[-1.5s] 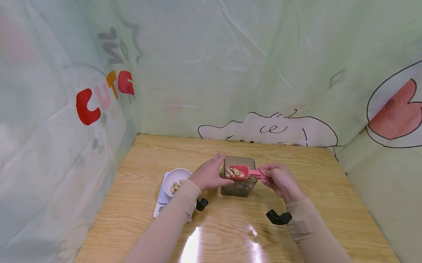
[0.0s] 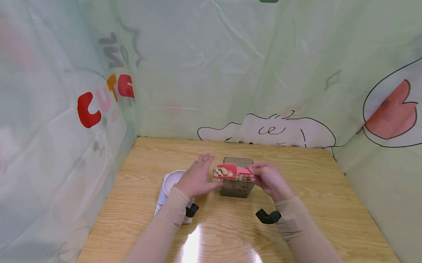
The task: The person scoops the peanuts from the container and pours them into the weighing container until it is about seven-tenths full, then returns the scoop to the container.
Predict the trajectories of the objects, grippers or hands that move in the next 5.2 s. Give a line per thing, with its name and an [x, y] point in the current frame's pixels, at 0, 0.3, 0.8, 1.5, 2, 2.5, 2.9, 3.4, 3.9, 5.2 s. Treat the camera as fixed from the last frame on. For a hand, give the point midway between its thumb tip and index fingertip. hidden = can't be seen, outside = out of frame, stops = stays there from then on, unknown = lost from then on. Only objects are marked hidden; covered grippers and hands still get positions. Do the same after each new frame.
pink plastic scoop: [233, 172] [225, 172] [209, 174] [195, 179] [192, 178] [195, 175] [195, 175] [197, 173] [213, 164] [252, 168]
left hand: [228, 169] [220, 171] [201, 176] [186, 184] [185, 186] [185, 186] [189, 183] [194, 178] [202, 170] [235, 166]
right hand: [256, 167] [249, 167] [233, 169] [219, 174] [214, 173] [215, 170] [217, 171] [223, 168] [241, 162] [277, 165]

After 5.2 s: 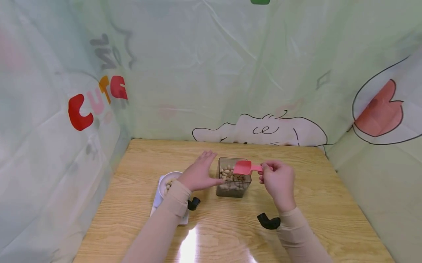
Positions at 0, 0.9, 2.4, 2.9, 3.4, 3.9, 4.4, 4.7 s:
pink plastic scoop: [247, 168] [242, 170] [231, 171] stops
right hand: [272, 164] [260, 167] [251, 167] stops

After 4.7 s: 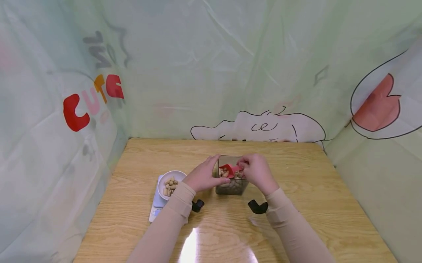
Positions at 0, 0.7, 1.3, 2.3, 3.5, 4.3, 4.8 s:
right hand: [248, 165] [249, 164] [252, 162] [252, 165] [260, 164] [258, 162] [246, 164]

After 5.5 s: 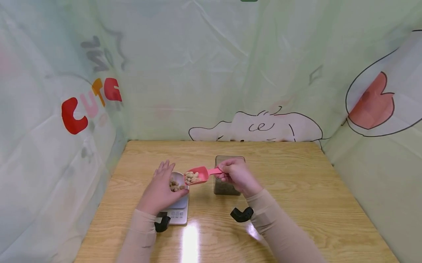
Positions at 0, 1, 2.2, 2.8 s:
pink plastic scoop: [203, 174] [187, 177] [188, 173] [185, 176]
right hand: [227, 167] [208, 168] [207, 166] [211, 167]

